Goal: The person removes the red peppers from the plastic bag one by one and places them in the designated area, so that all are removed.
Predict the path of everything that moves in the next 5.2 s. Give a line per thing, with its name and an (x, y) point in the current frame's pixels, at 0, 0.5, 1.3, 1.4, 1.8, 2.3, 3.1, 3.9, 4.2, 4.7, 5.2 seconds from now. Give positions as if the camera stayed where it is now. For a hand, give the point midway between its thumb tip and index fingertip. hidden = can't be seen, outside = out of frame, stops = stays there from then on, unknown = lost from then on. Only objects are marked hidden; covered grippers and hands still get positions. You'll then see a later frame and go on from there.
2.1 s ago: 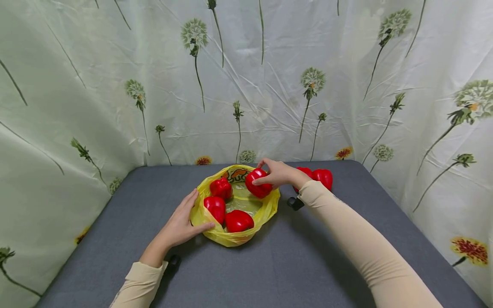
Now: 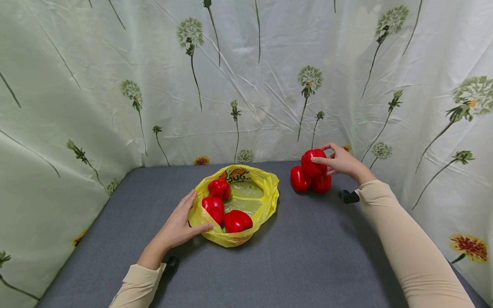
red bell pepper: (314, 163) (327, 164) (341, 169) (342, 169) (343, 171) (347, 175) (344, 179) stops
right hand: (316, 154) (330, 155) (346, 160) (346, 162) (348, 163) (352, 167) (348, 170) (345, 172) stops

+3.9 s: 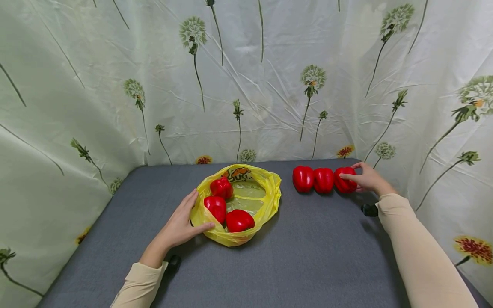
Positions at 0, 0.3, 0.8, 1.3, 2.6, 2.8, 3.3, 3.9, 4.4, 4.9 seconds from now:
right hand: (348, 172) (347, 172) (346, 173) (347, 173) (282, 168) (271, 173) (248, 186) (231, 204) (228, 213) (228, 215)

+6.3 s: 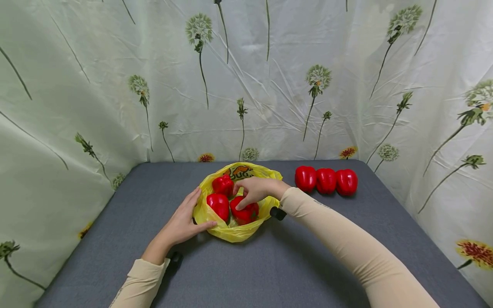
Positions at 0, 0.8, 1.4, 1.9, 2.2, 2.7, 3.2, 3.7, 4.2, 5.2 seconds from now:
red bell pepper: (245, 210) (245, 208) (246, 204) (246, 202) (248, 200) (247, 200) (247, 200) (245, 200) stops
right hand: (234, 204) (239, 202) (241, 198) (242, 197) (243, 196) (247, 191) (245, 193) (241, 191) (246, 192) (238, 192)

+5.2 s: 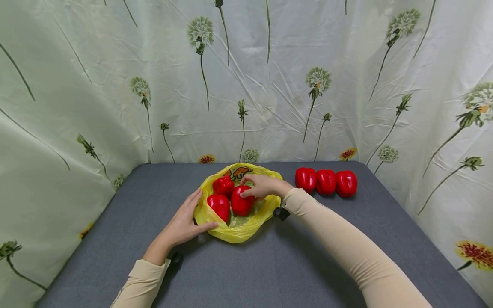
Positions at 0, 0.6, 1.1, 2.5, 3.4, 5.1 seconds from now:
red bell pepper: (243, 200) (250, 195) (259, 191) (290, 193) (307, 206) (312, 207)
right hand: (238, 193) (245, 187) (252, 184) (285, 183) (303, 197) (307, 198)

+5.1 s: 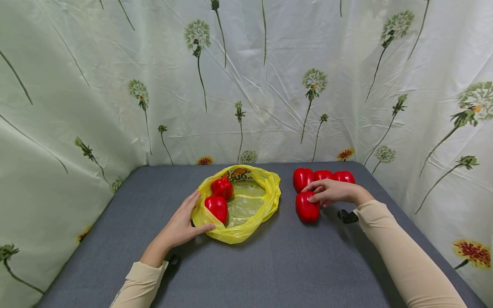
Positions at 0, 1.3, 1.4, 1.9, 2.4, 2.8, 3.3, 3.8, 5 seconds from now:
right hand: (305, 198) (281, 175) (274, 173) (247, 171) (227, 177) (219, 178) (213, 183) (218, 185) (228, 187)

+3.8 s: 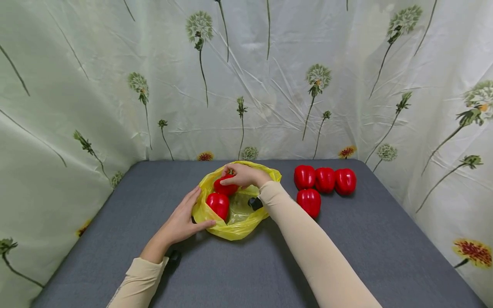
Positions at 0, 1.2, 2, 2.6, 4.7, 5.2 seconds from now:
red bell pepper: (226, 185) (232, 187) (237, 190) (244, 190) (292, 187) (308, 189)
right hand: (219, 181) (229, 184) (236, 188) (243, 187) (293, 186) (310, 187)

